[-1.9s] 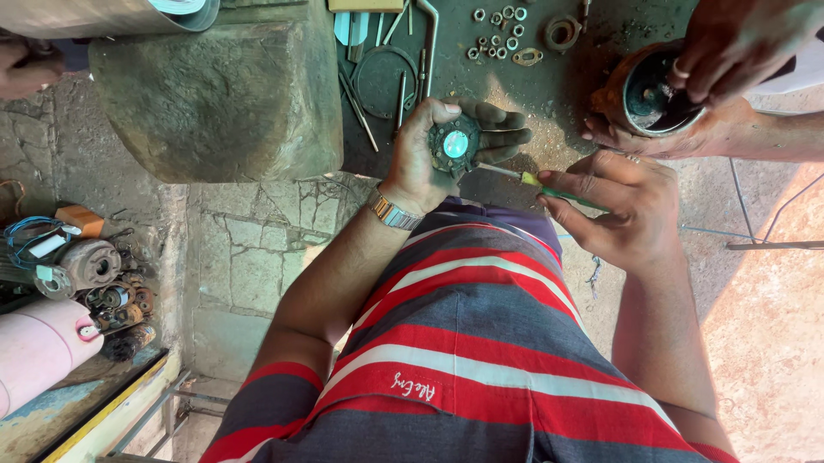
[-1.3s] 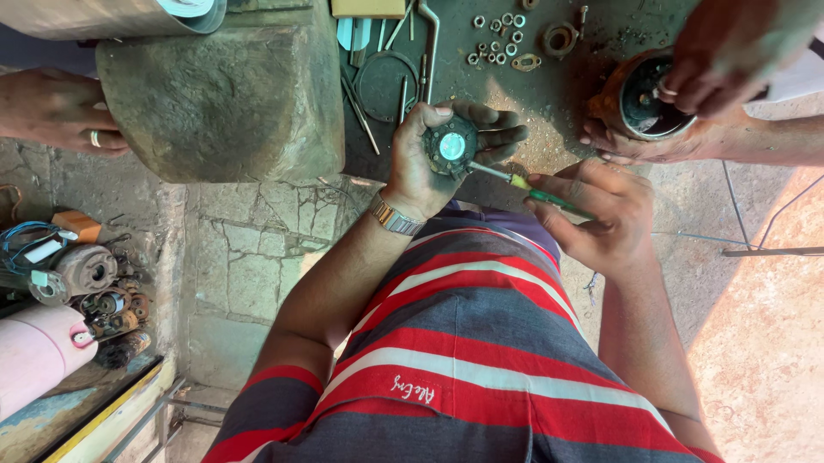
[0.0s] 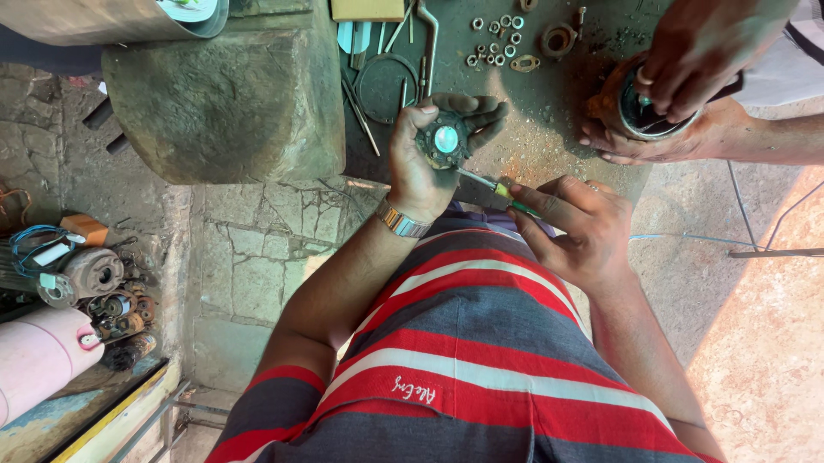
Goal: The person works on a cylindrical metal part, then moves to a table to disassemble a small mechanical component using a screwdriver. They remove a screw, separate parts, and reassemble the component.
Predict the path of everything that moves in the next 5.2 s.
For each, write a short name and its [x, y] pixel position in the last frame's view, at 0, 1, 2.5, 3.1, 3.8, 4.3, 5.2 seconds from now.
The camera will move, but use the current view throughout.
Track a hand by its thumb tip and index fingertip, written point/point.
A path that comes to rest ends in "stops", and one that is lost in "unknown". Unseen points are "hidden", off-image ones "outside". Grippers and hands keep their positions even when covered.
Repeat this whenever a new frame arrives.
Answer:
green-handled screwdriver: [512, 199] [503, 197] [525, 175] [512, 206] [496, 198] [483, 192] [510, 189]
left hand: [429, 108]/[470, 106] [432, 111]/[462, 116] [411, 114]/[436, 117] [424, 114]/[474, 121] [431, 112]/[469, 121] [412, 108]/[454, 114] [436, 104]/[484, 132]
right hand: [516, 211]/[512, 191] [507, 212]/[505, 189] [530, 171]/[542, 165] [513, 223]/[516, 197] [493, 222]/[493, 191] [489, 216]/[481, 181] [512, 213]/[505, 179]

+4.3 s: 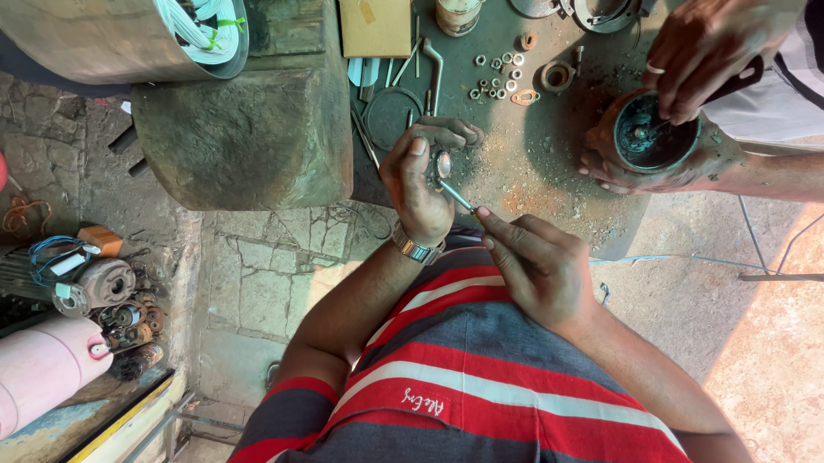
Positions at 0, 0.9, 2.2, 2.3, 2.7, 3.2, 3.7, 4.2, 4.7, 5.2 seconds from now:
green-handled screwdriver: [484, 220] [510, 218] [516, 217] [513, 218] [508, 219] [527, 223] [528, 229] [541, 225] stops
round metal bearing assembly: [440, 166] [455, 180] [466, 185] [468, 183] [466, 189] [454, 191] [463, 207] [461, 203] [471, 211] [472, 210]
left hand: [416, 140]/[457, 145] [439, 137]/[486, 163] [457, 141]/[503, 168] [452, 142]/[504, 159] [446, 154]/[502, 171] [440, 151]/[494, 161] [458, 165]/[496, 184] [456, 164]/[503, 180] [474, 173]/[517, 191] [473, 169]/[517, 186]
right hand: [489, 243]/[482, 210] [511, 241]/[505, 209] [516, 241]/[515, 210] [512, 241]/[510, 208] [504, 239]/[507, 212] [526, 245]/[524, 216] [530, 246]/[527, 222] [546, 246]/[541, 220] stops

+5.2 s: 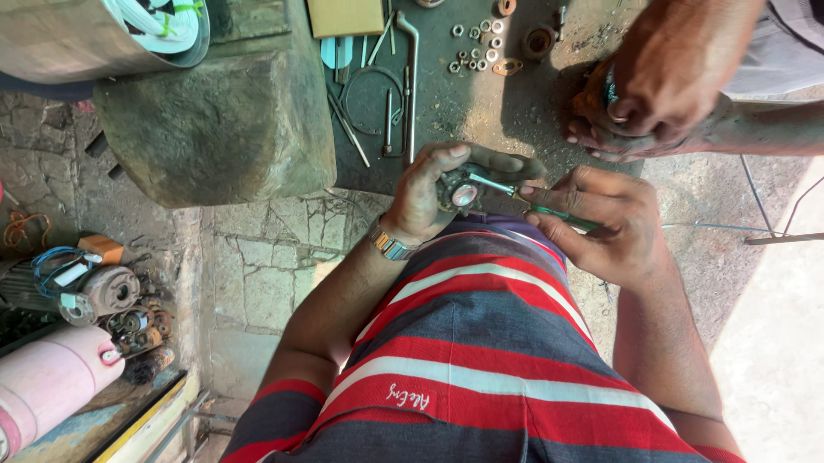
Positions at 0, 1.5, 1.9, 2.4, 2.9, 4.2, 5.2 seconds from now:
green-handled screwdriver: [529, 201] [498, 207] [516, 208] [518, 212] [513, 213] [503, 207] [504, 206]
round metal bearing assembly: [460, 189] [455, 177] [445, 169] [445, 171] [442, 169] [433, 163] [425, 150]
left hand: [458, 146]/[505, 161] [434, 135]/[490, 144] [419, 124]/[475, 136] [428, 145]/[475, 135] [428, 147]/[473, 140] [412, 140]/[459, 128] [401, 126]/[434, 131]
right hand: [539, 221]/[532, 193] [496, 226]/[495, 194] [517, 224]/[511, 199] [517, 232]/[516, 204] [511, 235]/[508, 204] [502, 224]/[501, 194] [503, 226]/[500, 198]

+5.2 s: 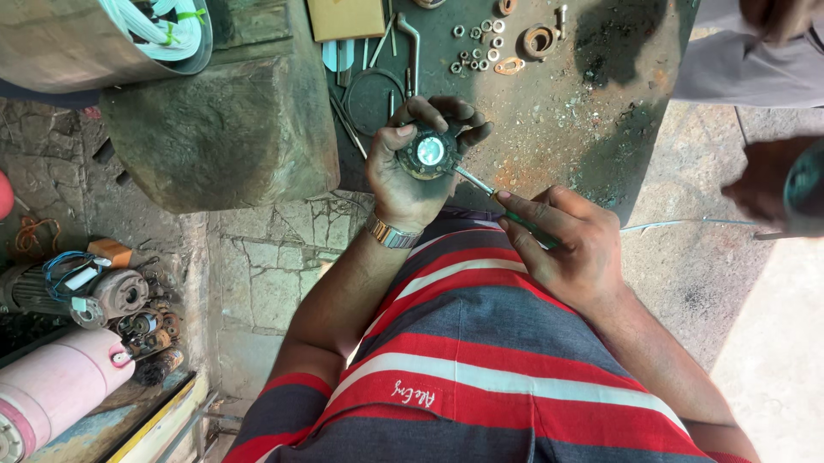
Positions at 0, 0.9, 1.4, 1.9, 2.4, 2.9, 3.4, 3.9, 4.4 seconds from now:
round metal bearing assembly: [427, 152] [441, 156] [434, 155] [431, 160] [431, 153] [437, 151] [444, 159] stops
left hand: [403, 128]/[436, 133] [419, 132]/[451, 132] [415, 132]/[436, 134] [411, 140]/[430, 140] [408, 135]/[424, 135] [407, 113]/[447, 123] [415, 118]/[459, 126] [422, 125]/[472, 143] [423, 121]/[464, 131]
right hand: [507, 226]/[503, 198] [501, 227]/[496, 199] [504, 204]/[498, 193] [513, 214]/[505, 195] [516, 220]/[505, 199] [514, 213]/[498, 194] [500, 225]/[489, 194] [510, 236]/[503, 209] [498, 230]/[489, 208]

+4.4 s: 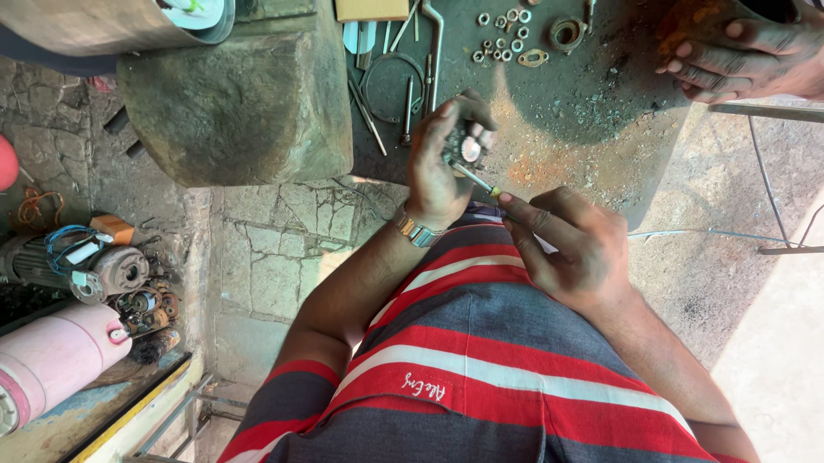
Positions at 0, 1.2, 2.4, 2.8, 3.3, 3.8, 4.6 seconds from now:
green-handled screwdriver: [507, 202] [638, 172] [594, 142] [594, 133] stops
round metal bearing assembly: [463, 149] hidden [517, 141] [529, 167] [532, 188] [540, 208] [536, 202]
left hand: [442, 108]/[483, 121] [539, 150]/[546, 110] [526, 178]/[529, 117] [527, 207]/[543, 121] [514, 234]/[546, 131] [510, 254]/[548, 138] [519, 245]/[531, 143]
right hand: [511, 224]/[503, 200] [621, 192]/[636, 168] [564, 176]/[592, 119] [555, 188]/[564, 162] [561, 212]/[567, 186] [565, 233]/[577, 207] [563, 213]/[586, 193]

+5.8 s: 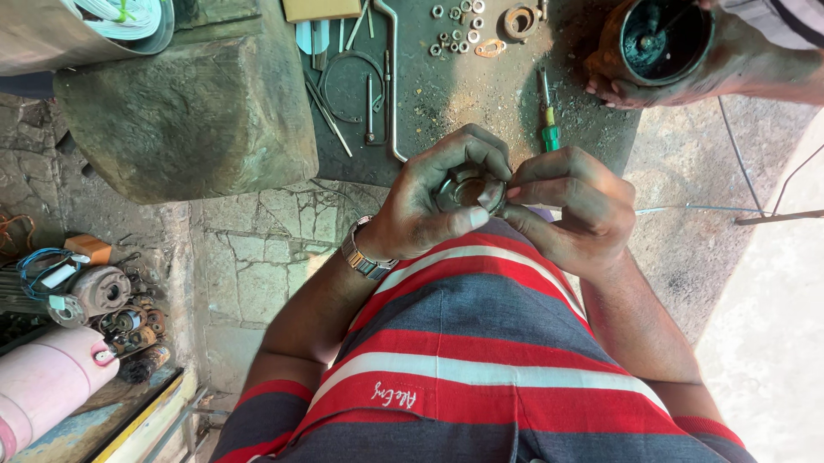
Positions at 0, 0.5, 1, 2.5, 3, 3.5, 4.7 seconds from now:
round metal bearing assembly: [470, 193] [471, 197] [467, 189] [462, 142] [459, 136] [456, 129] [467, 135]
small metal segment: hidden hidden hidden [521, 142] [520, 134] [523, 145] [494, 139]
left hand: [485, 213]/[498, 183] [479, 216]/[498, 182] [482, 208]/[484, 163] [480, 180]/[475, 107] [480, 177]/[469, 96] [476, 164]/[466, 92] [488, 169]/[484, 98]
right hand: [498, 209]/[516, 194] [497, 213]/[519, 199] [496, 207]/[513, 189] [510, 152]/[533, 133] [522, 168]/[492, 136] [513, 156]/[508, 125] [490, 154]/[495, 120]

